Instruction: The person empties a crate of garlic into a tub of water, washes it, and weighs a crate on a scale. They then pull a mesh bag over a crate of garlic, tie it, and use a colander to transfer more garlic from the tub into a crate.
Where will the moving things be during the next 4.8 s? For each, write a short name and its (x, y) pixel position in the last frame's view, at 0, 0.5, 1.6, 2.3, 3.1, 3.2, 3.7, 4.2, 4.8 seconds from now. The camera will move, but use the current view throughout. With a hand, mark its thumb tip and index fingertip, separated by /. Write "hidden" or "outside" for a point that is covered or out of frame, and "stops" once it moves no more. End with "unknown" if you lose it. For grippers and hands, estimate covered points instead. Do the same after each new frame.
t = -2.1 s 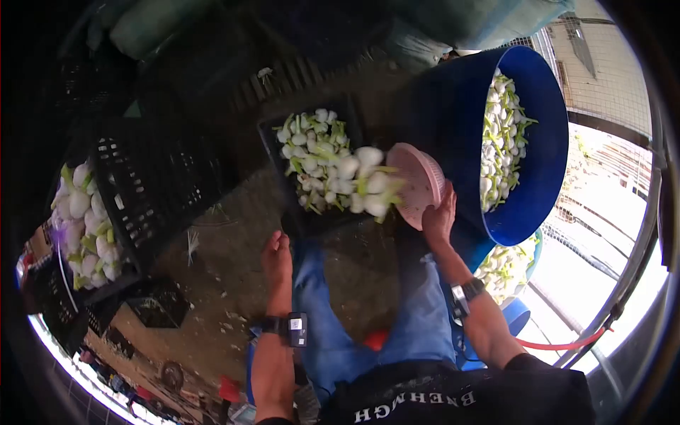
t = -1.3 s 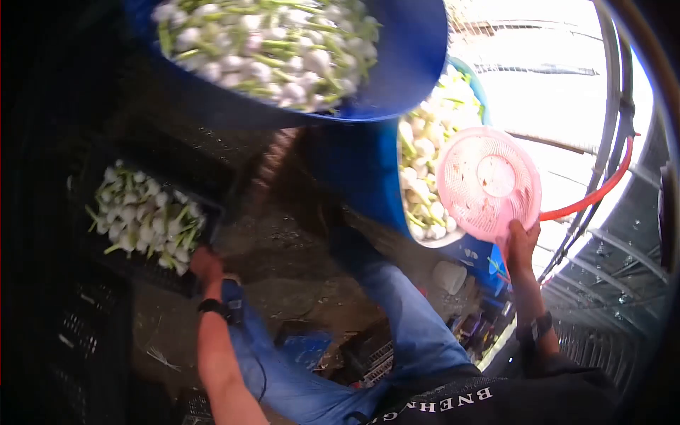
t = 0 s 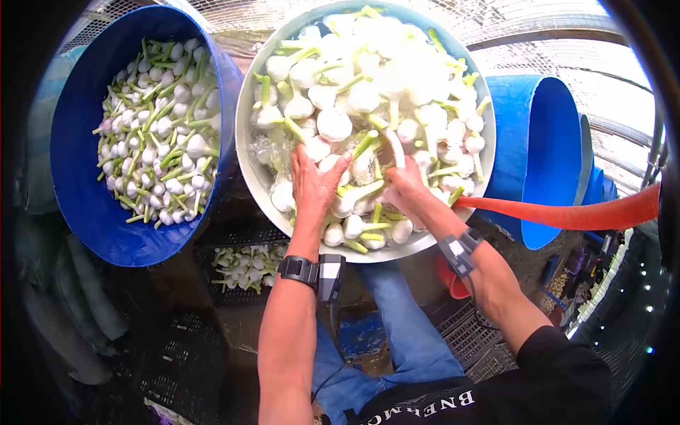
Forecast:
pink plastic colander: (389, 159) (409, 155) (255, 310) (261, 285) (395, 169) (389, 167) (392, 173) (402, 198) (279, 295)
scoopful of green-stemmed garlic: (356, 165) (382, 162) (249, 327) (231, 292) hidden hidden hidden hidden hidden
scoopful of green-stemmed garlic: hidden hidden hidden hidden (356, 170) (358, 174) (362, 164) (379, 179) (274, 286)
left hand: (348, 159)/(297, 144) (368, 149)/(344, 151) (219, 340)/(211, 324) (232, 314)/(242, 311) (307, 149)/(289, 162) (317, 144)/(322, 158) (369, 153)/(313, 140) (404, 206)/(332, 172) (264, 324)/(237, 317)
right hand: (394, 177)/(387, 157) (421, 192)/(414, 157) (290, 348)/(285, 312) (271, 296)/(272, 274) (410, 188)/(426, 159) (396, 183)/(401, 161) (388, 179)/(387, 168) (415, 220)/(414, 189) (287, 312)/(294, 291)

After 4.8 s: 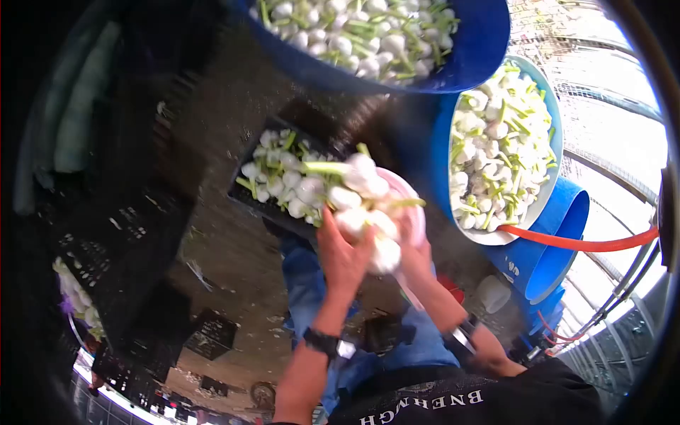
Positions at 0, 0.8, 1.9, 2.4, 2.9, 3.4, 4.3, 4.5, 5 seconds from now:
pink plastic colander: (391, 210) (382, 210) (515, 197) (553, 191) (503, 157) (500, 178) (509, 186) (505, 180) (505, 180)
scoopful of green-stemmed garlic: (361, 204) (304, 181) (304, 181) (304, 181) (304, 181) hidden hidden hidden hidden
single white garlic bulb: hidden hidden hidden hidden hidden hidden (485, 152) (491, 169) (356, 219)
left hand: (372, 229)/(325, 208) (331, 220)/(312, 216) (353, 199)/(355, 202) (333, 213)/(336, 222) (337, 189)/(326, 192) (313, 177)/(297, 164) (508, 174)/(496, 151) (506, 178)/(490, 161) (350, 219)/(344, 223)
right hand: (397, 230)/(404, 216) (392, 237)/(411, 210) (530, 235)/(541, 222) (561, 227)/(566, 221) (506, 172)/(507, 162) (508, 176)/(507, 179) (517, 192)/(516, 190) (529, 196)/(535, 196) (461, 229)/(459, 215)

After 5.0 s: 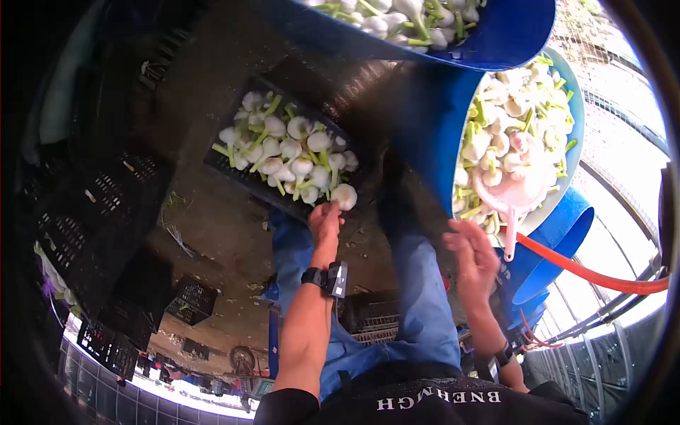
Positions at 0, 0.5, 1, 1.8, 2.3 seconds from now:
black plastic crate of garlic: (287, 149) (287, 149) (293, 147) (305, 308) (311, 332)
single white garlic bulb: (343, 197) (330, 188) hidden hidden hidden
left hand: (335, 197)/(329, 201) (241, 179)/(234, 175) (227, 123)/(223, 123) (271, 358)/(278, 348) (317, 363)/(325, 355)
right hand: (461, 238)/(462, 220) (350, 200)/(350, 198) (357, 194)/(359, 191) (390, 284)/(396, 267) (294, 345)/(296, 330)

